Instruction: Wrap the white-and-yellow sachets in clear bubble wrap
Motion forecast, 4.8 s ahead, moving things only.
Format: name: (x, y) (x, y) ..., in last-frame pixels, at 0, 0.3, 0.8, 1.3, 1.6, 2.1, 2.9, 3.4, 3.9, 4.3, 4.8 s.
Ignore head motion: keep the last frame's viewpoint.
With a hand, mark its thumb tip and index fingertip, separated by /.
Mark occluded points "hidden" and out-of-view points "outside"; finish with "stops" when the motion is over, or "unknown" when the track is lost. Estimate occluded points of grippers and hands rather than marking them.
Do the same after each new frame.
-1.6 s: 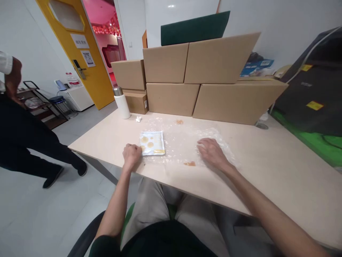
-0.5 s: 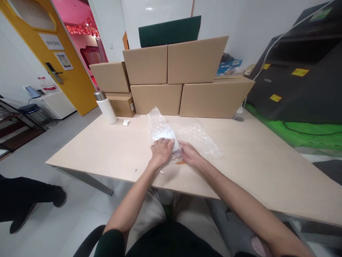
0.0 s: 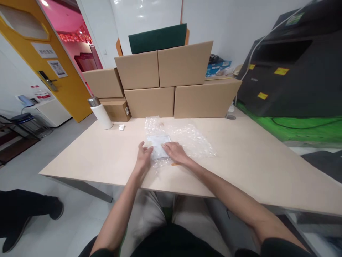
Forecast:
white-and-yellow sachets: (159, 146) (172, 144) (187, 137) (190, 146) (182, 157) (174, 151) (165, 160) (164, 167) (170, 159) (174, 147) (172, 145)
clear bubble wrap sheet: (179, 141) (184, 140) (187, 134) (188, 146) (187, 162) (175, 146) (166, 160) (162, 170) (172, 164) (174, 152) (173, 148)
left hand: (152, 146)/(144, 141) (166, 140)/(165, 135) (197, 149)/(197, 142) (179, 138)/(179, 131) (161, 136)/(173, 144) (135, 129)/(138, 120) (148, 165)/(158, 155) unknown
right hand: (162, 145)/(165, 151) (174, 139)/(170, 142) (201, 135)/(198, 136) (187, 140)/(186, 136) (196, 155)/(192, 152) (185, 151)/(182, 154) (195, 159)/(187, 165) (183, 163)/(181, 160) (188, 149)/(187, 145) (185, 140)/(188, 139) (183, 143)/(189, 134)

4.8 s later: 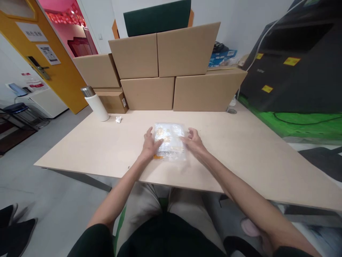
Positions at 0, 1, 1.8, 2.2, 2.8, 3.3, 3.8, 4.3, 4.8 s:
left hand: (162, 139)/(154, 129) (168, 157)/(166, 130) (165, 158)/(164, 131) (165, 148)/(164, 130) (166, 146)/(164, 130) (167, 149)/(165, 131) (167, 145)/(162, 128) (184, 161)/(182, 140) (196, 164)/(189, 140)
right hand: (181, 137)/(187, 128) (169, 150)/(172, 131) (175, 159)/(173, 133) (177, 151)/(175, 134) (176, 147)/(174, 133) (173, 149)/(174, 133) (180, 136)/(179, 129) (182, 138)/(183, 134) (182, 138)/(181, 136)

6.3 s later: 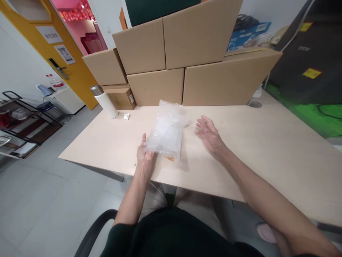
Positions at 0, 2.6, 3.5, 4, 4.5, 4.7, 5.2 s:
white-and-yellow sachets: (161, 139) (173, 138) (165, 140) (153, 145) (142, 149) stops
clear bubble wrap sheet: (168, 131) (177, 132) stops
left hand: (147, 139)/(143, 135) (162, 146)/(162, 150) (159, 144)/(154, 146) unknown
right hand: (201, 125)/(200, 116) (220, 126)/(226, 121) (216, 125)/(221, 122) (220, 121)/(225, 118) (149, 156)/(146, 148) (145, 159)/(144, 151) (142, 155)/(142, 153)

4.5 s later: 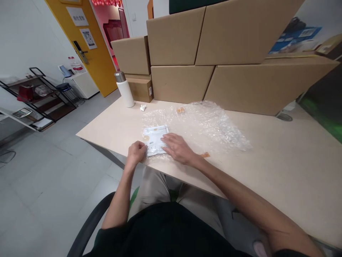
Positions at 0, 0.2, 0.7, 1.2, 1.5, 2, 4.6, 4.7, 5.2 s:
white-and-yellow sachets: (157, 140) (156, 141) (157, 138) (181, 133) (181, 137) (179, 143) (206, 141) (209, 144) (200, 136)
clear bubble wrap sheet: (193, 131) (193, 131) (194, 129) (197, 127) (200, 129) (196, 131) (204, 138) (208, 143) (199, 141)
left hand: (146, 147)/(145, 148) (146, 145)/(142, 147) (152, 138)/(150, 141) (189, 141)/(190, 136) (196, 147)/(194, 140) (167, 134)/(160, 129) unknown
right hand: (164, 148)/(161, 140) (158, 150)/(157, 143) (158, 146)/(156, 144) (188, 137)/(184, 141) (196, 137)/(194, 137) (183, 138)/(180, 140) (204, 128)/(208, 127) (209, 134)/(209, 132) (209, 124)/(210, 126)

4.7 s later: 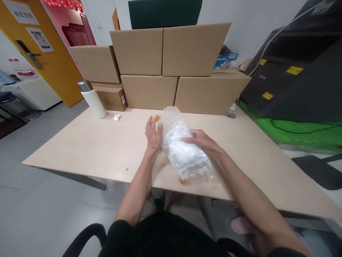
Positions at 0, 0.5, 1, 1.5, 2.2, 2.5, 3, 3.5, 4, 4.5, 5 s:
white-and-yellow sachets: (183, 148) (175, 142) (170, 141) (170, 141) (169, 142) (170, 141) (173, 140) stops
clear bubble wrap sheet: (183, 146) (176, 147) (171, 146) (171, 145) (171, 146) (172, 145) stops
left hand: (161, 124)/(160, 119) (167, 135)/(165, 130) (167, 139)/(159, 129) (162, 156)/(160, 129) (163, 157)/(159, 129) (161, 155)/(159, 129) (169, 157)/(166, 132) (168, 156)/(166, 131) unknown
right hand: (181, 139)/(182, 137) (181, 130)/(182, 131) (173, 138)/(173, 129) (176, 156)/(176, 131) (176, 157)/(177, 131) unknown

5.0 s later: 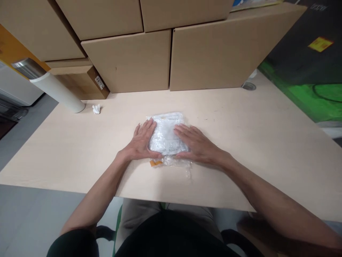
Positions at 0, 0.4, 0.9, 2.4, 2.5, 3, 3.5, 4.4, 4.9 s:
white-and-yellow sachets: (169, 136) (167, 136) (165, 136) (170, 136) (168, 137) (169, 149) (152, 145) (156, 147) (157, 148)
clear bubble wrap sheet: (170, 141) (167, 140) (166, 142) (176, 138) (176, 137) (184, 148) (180, 143) (175, 134) (174, 136)
left hand: (162, 159)/(157, 122) (160, 159)/(155, 123) (145, 127)/(144, 130) (152, 127)/(146, 129) (150, 127)/(144, 126) (158, 130)/(154, 125) (146, 150)/(136, 126) (106, 162)/(87, 153) (143, 151)/(141, 156)
right hand: (174, 157)/(170, 131) (173, 159)/(169, 131) (172, 158)/(169, 130) (197, 117)/(186, 123) (193, 121)/(179, 128) (191, 138)/(187, 123) (199, 129)/(197, 116) (204, 125)/(210, 119) (206, 126)/(211, 122)

